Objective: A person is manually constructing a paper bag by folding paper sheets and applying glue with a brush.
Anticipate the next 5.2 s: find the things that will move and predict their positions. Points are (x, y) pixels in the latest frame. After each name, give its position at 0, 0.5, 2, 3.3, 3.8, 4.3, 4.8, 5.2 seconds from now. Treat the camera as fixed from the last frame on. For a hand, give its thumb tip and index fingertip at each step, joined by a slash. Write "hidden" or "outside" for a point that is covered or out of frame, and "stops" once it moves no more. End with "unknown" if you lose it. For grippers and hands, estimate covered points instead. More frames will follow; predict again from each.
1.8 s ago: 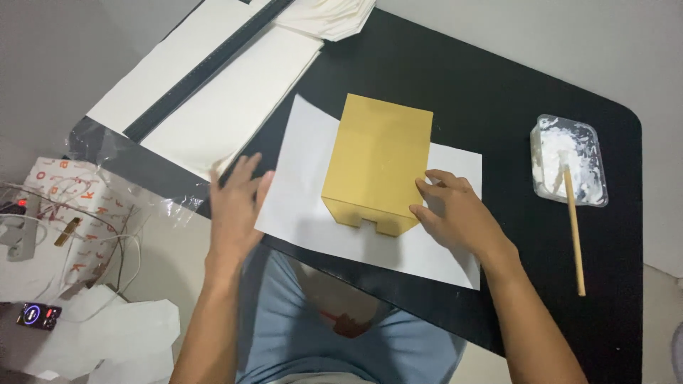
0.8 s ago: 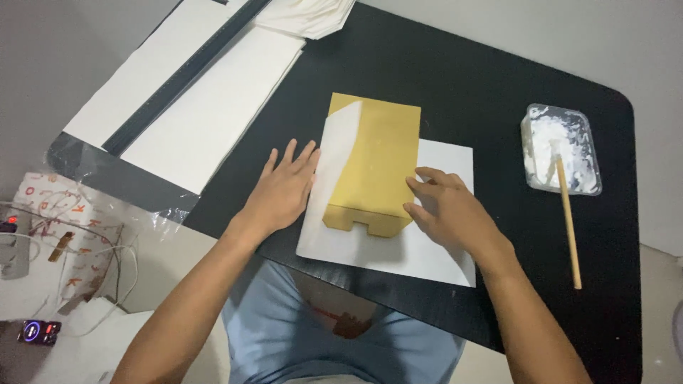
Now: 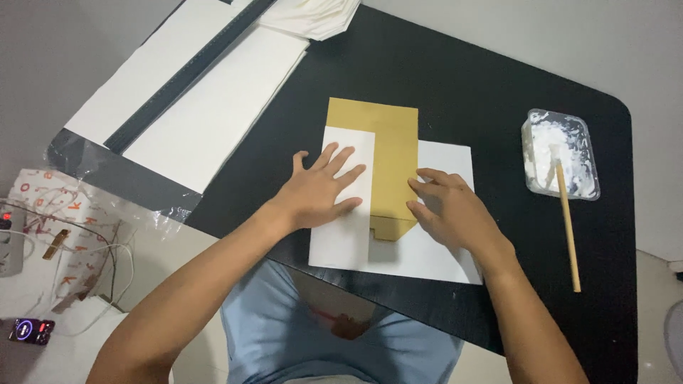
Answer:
white paper sheet: (357, 208) (363, 221) (361, 208) (367, 202) (374, 207) (387, 211) stops
yellow cardboard template: (390, 162) (387, 165) (387, 156) (383, 148) (385, 150) (378, 155) (379, 156) (368, 147)
left hand: (362, 199)/(362, 169) (370, 207)/(375, 172) (326, 252)/(340, 228) (356, 321)/(386, 293) (351, 208)/(360, 193) (352, 212)/(362, 206) (353, 213)/(367, 201) (357, 215)/(371, 198)
right hand: (411, 201)/(414, 187) (409, 198)/(411, 183) (372, 210)/(371, 185) (379, 209)/(369, 187) (387, 199)/(382, 180) (451, 172)/(471, 147) (457, 162)/(466, 174) (398, 192)/(409, 191)

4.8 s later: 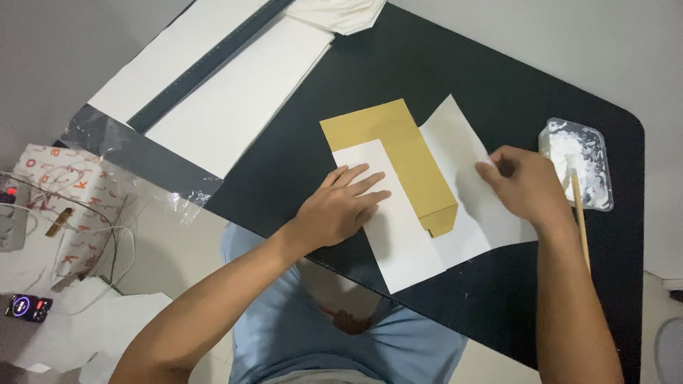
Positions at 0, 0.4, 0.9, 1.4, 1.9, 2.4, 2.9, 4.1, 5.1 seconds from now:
yellow cardboard template: (403, 151) (392, 142) (368, 122) (373, 123) stops
left hand: (373, 207)/(388, 196) (376, 209)/(391, 193) (379, 210)/(379, 173) (373, 203)/(376, 168) (358, 196)/(384, 171) (358, 193)/(381, 174) (356, 192)/(381, 175) (389, 175)/(394, 165) (389, 179)/(407, 178)
right hand: (479, 162)/(487, 175) (422, 188)/(432, 188) (389, 201)/(405, 203) (401, 191)/(390, 176) (397, 192)/(387, 176) (432, 190)/(462, 154) (447, 258)/(482, 195) (410, 177)/(412, 149) (437, 200)/(471, 151)

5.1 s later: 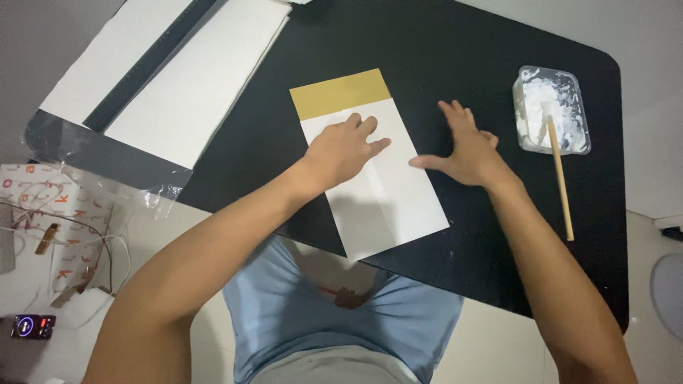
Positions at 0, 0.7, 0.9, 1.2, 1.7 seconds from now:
left hand: (363, 148)/(382, 145) (361, 149)/(380, 145) (359, 150)/(377, 145) (367, 169)/(378, 164) (422, 212)/(432, 192)
right hand: (413, 163)/(443, 109) (437, 220)/(451, 142) (409, 171)/(408, 132) (384, 148)/(376, 132) (395, 145)/(375, 135)

